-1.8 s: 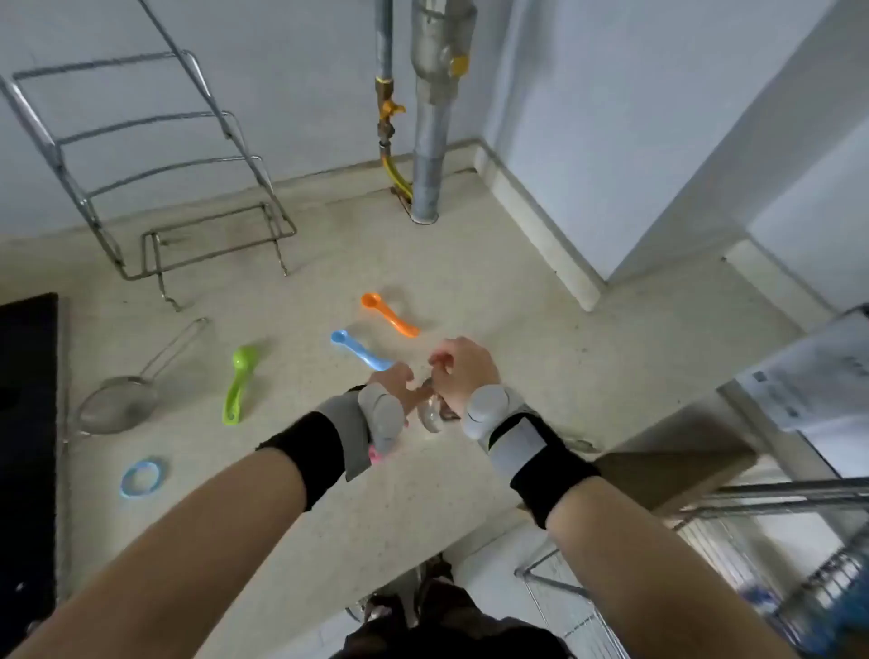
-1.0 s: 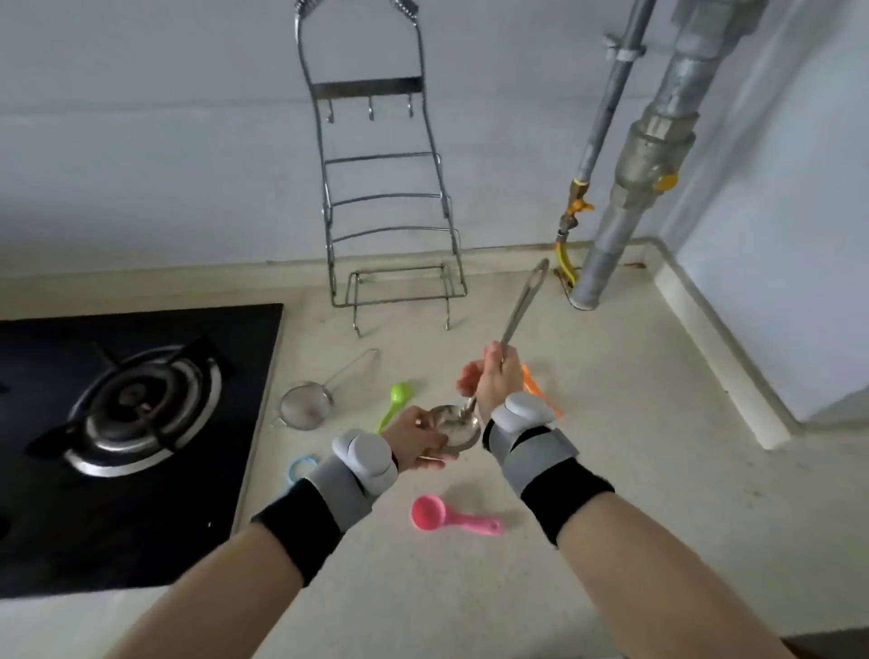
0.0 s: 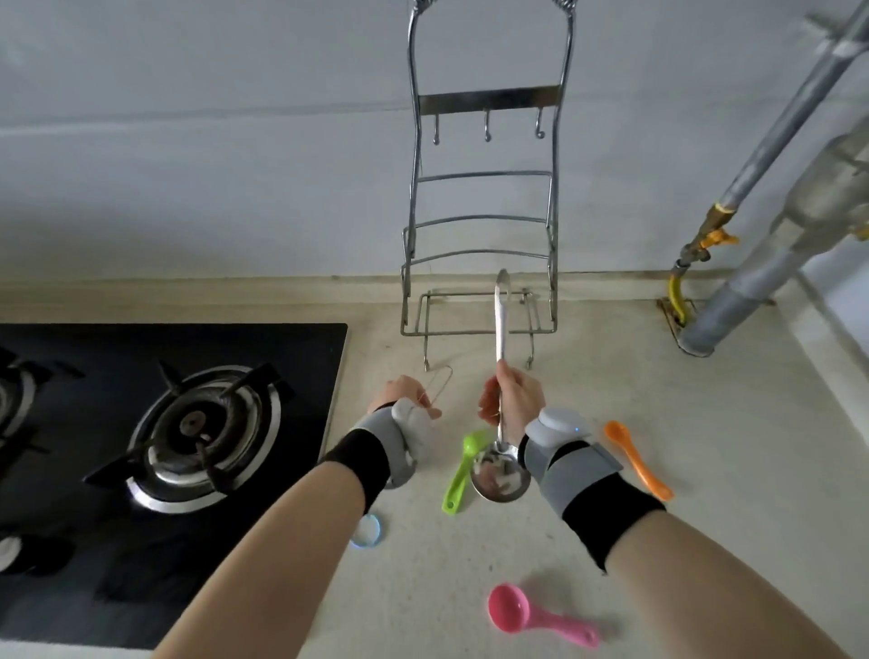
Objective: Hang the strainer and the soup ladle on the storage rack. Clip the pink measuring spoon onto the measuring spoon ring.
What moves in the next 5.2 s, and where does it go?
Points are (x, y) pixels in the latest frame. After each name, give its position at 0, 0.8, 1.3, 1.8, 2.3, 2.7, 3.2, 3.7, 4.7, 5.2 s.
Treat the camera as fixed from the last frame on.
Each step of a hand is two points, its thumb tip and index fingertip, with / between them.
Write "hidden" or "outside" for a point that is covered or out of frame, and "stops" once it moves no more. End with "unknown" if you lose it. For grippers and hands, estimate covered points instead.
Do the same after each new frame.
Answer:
steel soup ladle: (501, 394) (538, 294) (540, 290) (540, 284) (542, 269) (541, 259) (527, 252) stops
small wire mesh strainer: (414, 401) (482, 272) (478, 248) (477, 244) (480, 253) (480, 242) (482, 234) stops
light blue plastic ring: (364, 530) (364, 530) (364, 530) (364, 530) (364, 530) (364, 530) (364, 530) (405, 535) (497, 546) (523, 536)
left hand: (437, 412)/(429, 412) (490, 219)/(497, 248) (484, 185)/(491, 216) (485, 182)/(489, 214) (486, 198)/(493, 228) (482, 246)/(482, 238) (468, 382)/(470, 379) (432, 528)/(435, 529) (508, 545)/(495, 562) (542, 534)/(530, 544)
right hand: (497, 361)/(486, 388) (524, 248)/(523, 299) (524, 242)/(525, 294) (526, 231)/(524, 287) (527, 234)/(521, 286) (534, 248)/(520, 281) (540, 385)/(537, 394) (523, 532)/(518, 545) (499, 521)/(497, 531) (528, 523)/(538, 535)

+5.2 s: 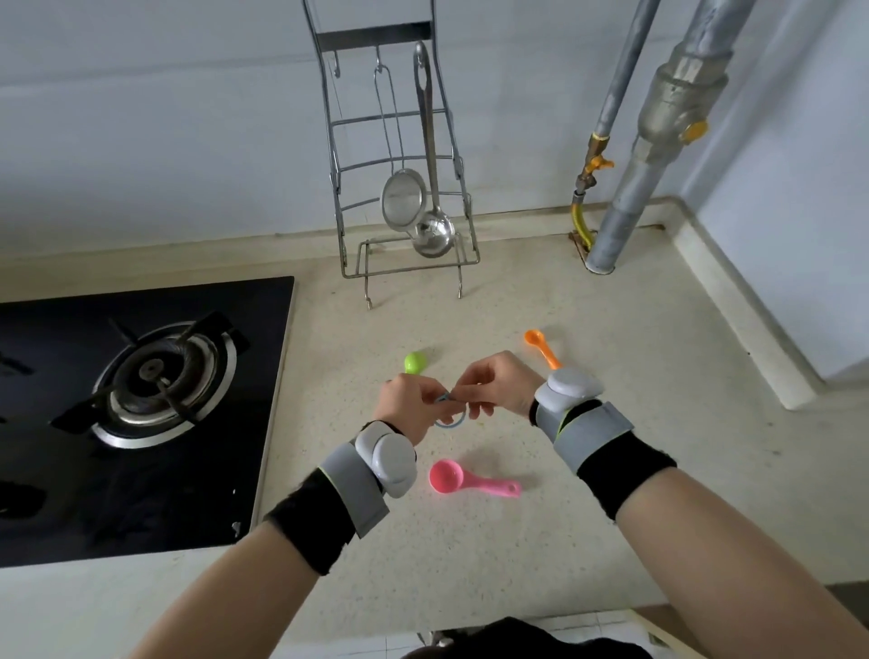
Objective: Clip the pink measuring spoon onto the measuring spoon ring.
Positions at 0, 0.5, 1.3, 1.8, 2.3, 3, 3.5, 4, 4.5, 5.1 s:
light blue plastic ring: (449, 410) (433, 391) (404, 405) (404, 399) (405, 399) (392, 391) (393, 390) (395, 394) (411, 385) (395, 353)
pink measuring spoon: (471, 481) (471, 481) (469, 483) (448, 342) (435, 398) (435, 406) (448, 399) (448, 401) (469, 392) (446, 389)
left hand: (462, 401)/(453, 410) (433, 381)/(450, 389) (404, 409)/(412, 414) (394, 391)/(401, 404) (394, 386)/(399, 402) (381, 372)/(383, 395) (386, 374)/(387, 394) (389, 377)/(388, 399) (402, 372)/(405, 396) (381, 335)/(386, 359)
right hand: (450, 393)/(456, 398) (439, 373)/(441, 381) (443, 469)/(439, 460) (471, 359)/(450, 339) (462, 409)/(436, 399) (409, 382)/(416, 387) (398, 372)/(414, 398) (395, 382)/(396, 397) (419, 385)/(423, 392) (388, 368)/(400, 391)

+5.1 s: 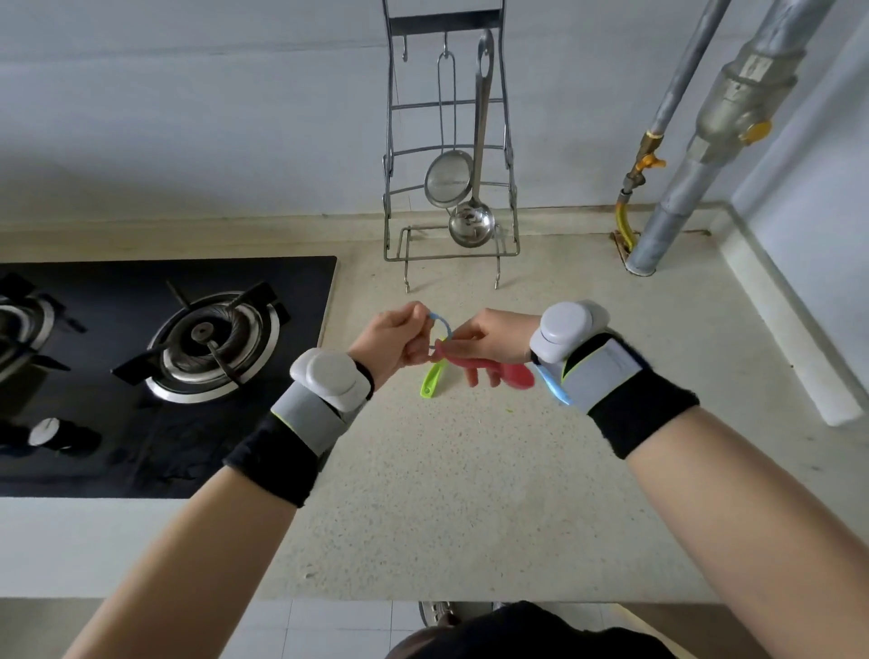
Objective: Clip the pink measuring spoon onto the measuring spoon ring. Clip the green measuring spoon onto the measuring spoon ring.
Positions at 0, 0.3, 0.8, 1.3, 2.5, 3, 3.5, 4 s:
light blue plastic ring: (436, 330) (439, 331) (392, 353) (387, 346) (444, 337) (455, 342) (459, 345) (460, 326)
pink measuring spoon: (487, 364) (403, 382) (382, 400) (380, 388) (442, 376) (453, 379) (454, 379) (456, 363)
green measuring spoon: (436, 371) (436, 371) (436, 371) (431, 351) (484, 326) (511, 352) (516, 358) (512, 341)
left hand: (425, 310)/(431, 332) (423, 313)/(432, 334) (383, 333)/(396, 350) (381, 324)/(393, 347) (439, 317)/(451, 333) (452, 317)/(462, 336) (455, 324)/(463, 346) (446, 312)/(458, 327)
right hand: (431, 342)/(440, 365) (428, 365)/(421, 378) (470, 373)/(459, 371) (436, 366)/(433, 368) (444, 311)/(455, 331) (462, 326)/(463, 348) (468, 334)/(468, 349) (472, 314)/(474, 334)

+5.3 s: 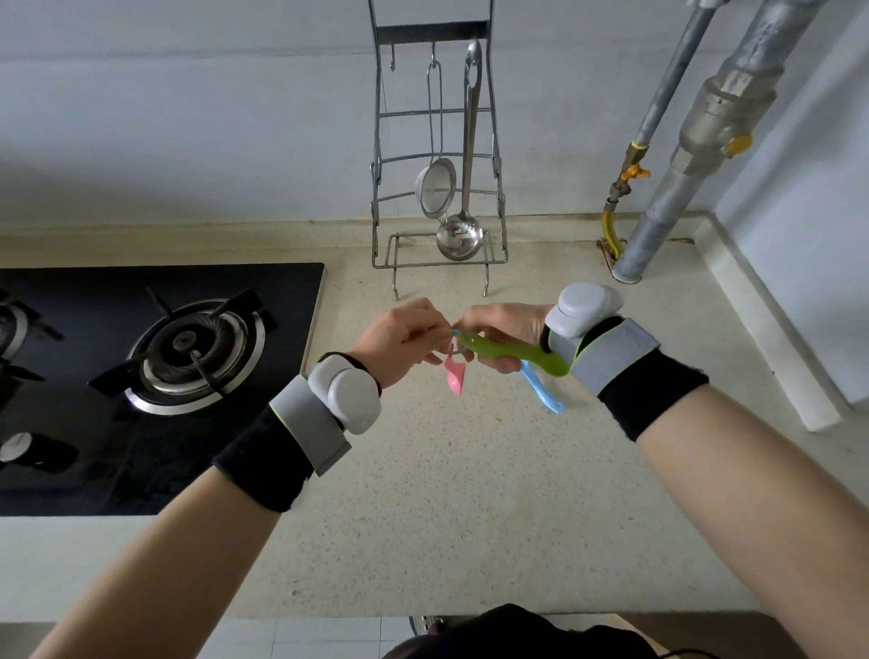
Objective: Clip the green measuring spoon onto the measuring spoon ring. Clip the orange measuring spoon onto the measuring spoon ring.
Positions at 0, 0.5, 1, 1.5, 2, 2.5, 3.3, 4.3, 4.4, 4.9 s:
light blue plastic ring: (452, 341) (447, 304) (442, 317) (478, 330) (487, 322) (470, 319) (427, 328) (441, 342) (445, 346) (449, 353)
pink measuring spoon: (454, 372) (441, 348) (435, 367) (465, 380) (473, 369) (454, 364) (411, 389) (437, 391) (438, 392) (454, 398)
green measuring spoon: (513, 351) (482, 355) (445, 363) (474, 376) (481, 366) (462, 361) (422, 385) (446, 386) (447, 388) (464, 389)
orange measuring spoon: (561, 339) (561, 339) (561, 339) (561, 339) (580, 345) (545, 314) (482, 351) (503, 378) (506, 377) (512, 376)
left hand: (446, 330)/(454, 343) (429, 294)/(438, 321) (427, 294)/(435, 323) (471, 302)/(473, 330) (482, 296)/(488, 319) (466, 304)/(472, 320) (424, 330)/(431, 325) (435, 327)/(444, 338) (437, 330)/(444, 342) (447, 342)/(445, 352)
right hand: (453, 327)/(470, 360) (440, 307)/(458, 364) (459, 329)/(469, 358) (550, 346)/(548, 356) (572, 365)/(585, 360) (540, 332)/(540, 331) (468, 340)/(469, 341) (445, 334)/(447, 349) (449, 335)/(451, 350) (455, 338)/(449, 345)

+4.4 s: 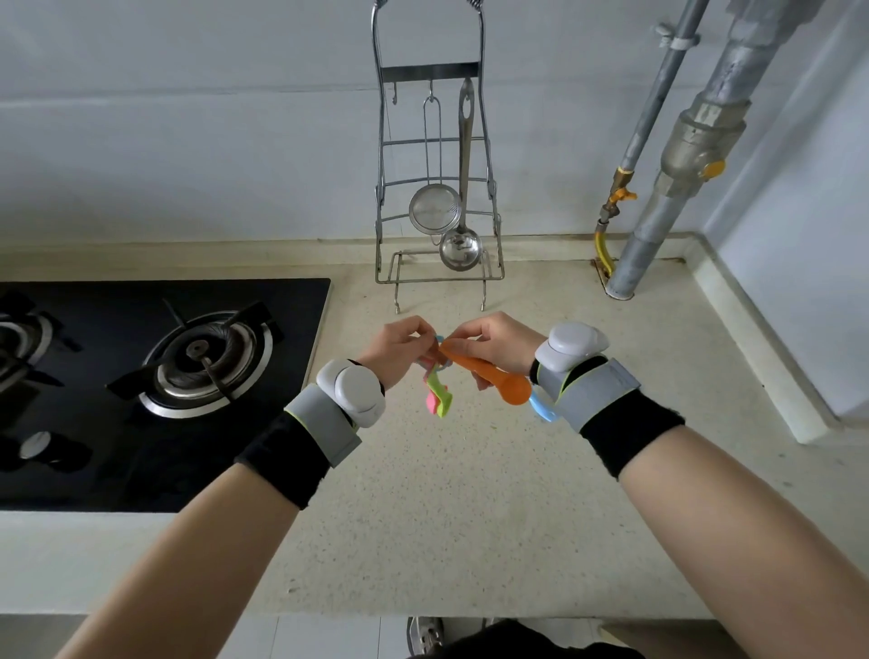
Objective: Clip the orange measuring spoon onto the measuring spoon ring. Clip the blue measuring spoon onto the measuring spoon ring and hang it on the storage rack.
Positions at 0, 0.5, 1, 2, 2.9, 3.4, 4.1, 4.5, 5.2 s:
light blue plastic ring: (439, 351) (442, 357) (447, 368) (446, 330) (491, 329) (487, 327) (439, 323) (424, 325) (433, 333)
pink measuring spoon: (432, 394) (446, 399) (439, 409) (441, 383) (468, 374) (464, 368) (414, 367) (398, 368) (416, 383)
green measuring spoon: (440, 390) (456, 391) (449, 404) (449, 381) (478, 366) (474, 363) (424, 360) (410, 361) (424, 371)
orange measuring spoon: (486, 370) (495, 372) (500, 371) (474, 370) (492, 357) (487, 348) (432, 346) (415, 349) (428, 365)
blue measuring spoon: (539, 405) (539, 405) (539, 405) (539, 405) (539, 405) (526, 394) (497, 318) (474, 329) (481, 349)
left hand: (431, 337)/(437, 346) (440, 347)/(437, 356) (446, 351)/(440, 360) (434, 320)/(432, 327) (480, 320)/(482, 326) (477, 316)/(481, 323) (428, 311)/(433, 317) (414, 311)/(419, 317) (429, 323)/(431, 328)
right hand: (442, 340)/(443, 354) (449, 345)/(444, 352) (445, 354)/(451, 367) (454, 352)/(450, 354) (534, 374)/(552, 383) (535, 411)/(544, 404) (487, 296)/(502, 298) (457, 299)/(453, 304) (441, 324)/(441, 341)

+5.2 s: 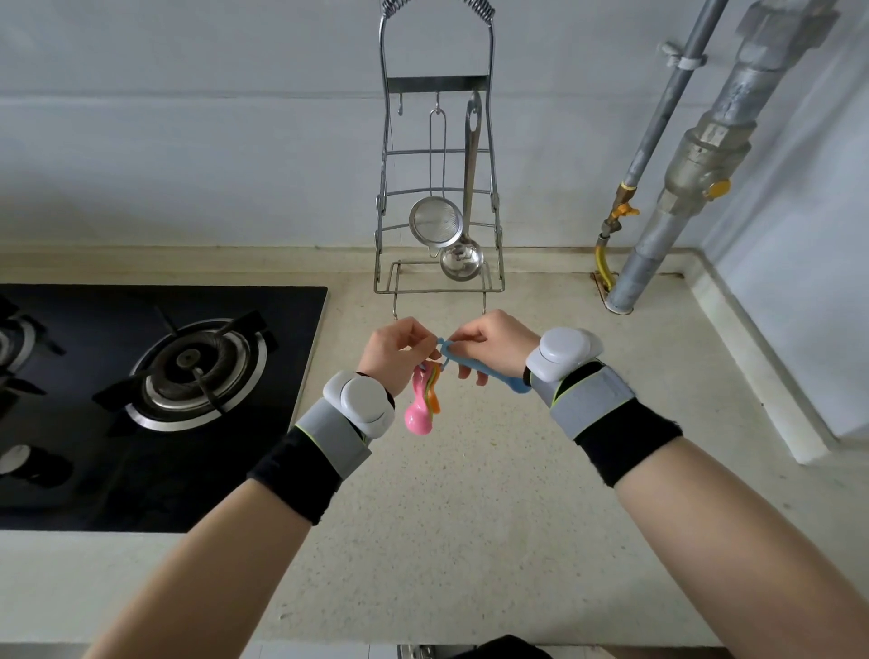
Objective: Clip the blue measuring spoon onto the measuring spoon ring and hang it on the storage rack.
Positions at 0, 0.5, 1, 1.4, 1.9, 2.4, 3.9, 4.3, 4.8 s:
light blue plastic ring: (436, 351) (442, 350) (446, 355) (448, 365) (446, 347) (451, 333) (450, 338) (452, 337) (448, 330)
pink measuring spoon: (418, 402) (426, 413) (428, 408) (422, 410) (423, 392) (439, 387) (446, 375) (450, 379) (426, 373)
green measuring spoon: (426, 390) (436, 400) (438, 398) (433, 402) (432, 390) (447, 382) (457, 367) (459, 368) (438, 371)
orange measuring spoon: (433, 387) (441, 396) (445, 394) (442, 399) (440, 387) (457, 381) (466, 376) (467, 375) (448, 364)
blue measuring spoon: (485, 367) (487, 367) (493, 368) (498, 373) (480, 385) (465, 363) (472, 368) (471, 368) (460, 360)
left hand: (432, 340)/(434, 345) (437, 336)/(440, 344) (442, 338)/(445, 346) (446, 349)/(448, 357) (440, 329)/(441, 337) (442, 318)/(447, 323) (441, 321)/(450, 331) (441, 320)/(446, 330) (439, 309)/(441, 320)
right hand: (445, 341)/(444, 358) (446, 340)/(448, 356) (448, 339)/(449, 360) (453, 352)/(456, 372) (456, 362)/(456, 385) (465, 331)/(451, 330) (457, 331)/(452, 324) (453, 328)/(449, 324) (451, 318)/(453, 319)

